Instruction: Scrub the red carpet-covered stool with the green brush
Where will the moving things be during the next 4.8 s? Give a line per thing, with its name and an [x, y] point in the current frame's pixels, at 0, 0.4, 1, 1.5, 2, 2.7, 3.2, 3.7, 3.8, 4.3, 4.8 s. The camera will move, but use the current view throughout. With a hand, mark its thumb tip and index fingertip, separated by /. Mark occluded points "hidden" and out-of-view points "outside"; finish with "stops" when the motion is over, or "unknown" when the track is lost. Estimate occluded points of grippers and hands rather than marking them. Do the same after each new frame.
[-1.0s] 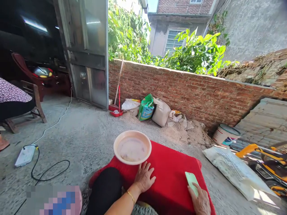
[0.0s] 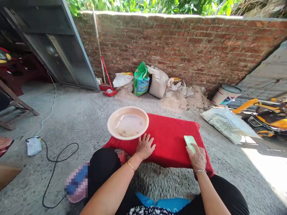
green scrub brush: [191, 143] [192, 144] [153, 143] [163, 140] [155, 130] [146, 138] [147, 140] [155, 142] [157, 142] [150, 136] [150, 135]
left hand: [155, 145]/[153, 138] [150, 148]/[149, 145] [140, 148]/[141, 147] [141, 151]/[139, 150] [142, 149]/[140, 148] [138, 146]/[138, 143] [134, 149]/[133, 152] [138, 150]/[134, 153] [139, 149]/[136, 152] [149, 141]/[147, 137] [157, 144]/[148, 133]
right hand: [188, 146]/[190, 144] [187, 145]/[192, 144] [152, 150]/[153, 145] [160, 143]/[164, 142] [150, 135]/[156, 135] [145, 139]/[147, 139] [147, 142]/[150, 142] [157, 144]/[160, 143] [160, 144]/[162, 143] [166, 139]/[166, 140] [193, 149]/[194, 147]

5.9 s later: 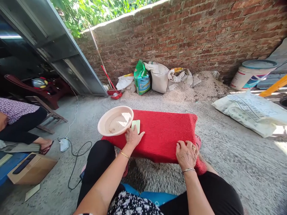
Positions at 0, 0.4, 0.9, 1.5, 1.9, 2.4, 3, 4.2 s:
green scrub brush: [135, 127] [143, 126] [139, 123] [147, 118] [162, 118] [149, 114] [171, 114] [157, 125]
left hand: [143, 131]/[134, 125] [147, 130]/[142, 124] [143, 126]/[138, 122] [151, 121]/[146, 117] [165, 122]/[160, 117] [153, 117]/[147, 114] [175, 118]/[170, 115] [161, 131]/[156, 124]

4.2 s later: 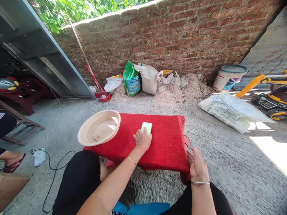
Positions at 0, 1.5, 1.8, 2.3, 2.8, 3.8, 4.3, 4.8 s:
green scrub brush: [146, 129] [154, 122] [179, 135] [127, 115] [140, 114] [134, 124] [175, 143] [142, 137]
left hand: [150, 135]/[145, 128] [159, 127]/[153, 122] [180, 141]/[175, 132] [131, 117]/[126, 116] [144, 116]/[140, 115] [140, 128]/[134, 125] [176, 153]/[172, 142] [146, 146]/[142, 137]

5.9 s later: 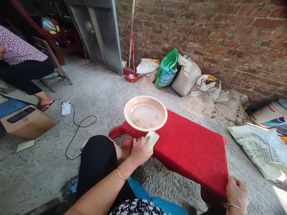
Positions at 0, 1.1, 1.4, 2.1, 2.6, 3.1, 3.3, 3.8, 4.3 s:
green scrub brush: [151, 140] [175, 161] [178, 184] [171, 184] [170, 181] [170, 181] [168, 182] [169, 155] [190, 166]
left hand: [151, 147]/[149, 137] [175, 154]/[171, 160] [181, 178]/[170, 175] [174, 176]/[167, 179] [167, 161]/[167, 162] [156, 137]/[161, 134] [156, 137]/[161, 134] [156, 135]/[162, 133] [155, 135]/[161, 133]
right hand: [229, 174]/[228, 176] [228, 176]/[231, 177] [191, 180]/[185, 174] [175, 175]/[169, 178] [173, 174]/[168, 177] [174, 175]/[167, 176] [173, 176]/[166, 175] [165, 159]/[169, 152] [185, 170]/[191, 164]

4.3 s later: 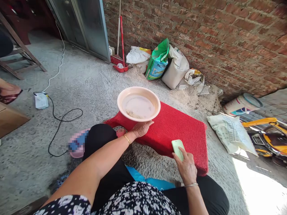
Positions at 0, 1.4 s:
green scrub brush: [178, 150] [163, 140]
right hand: [175, 153]/[179, 148] [161, 144]/[164, 139]

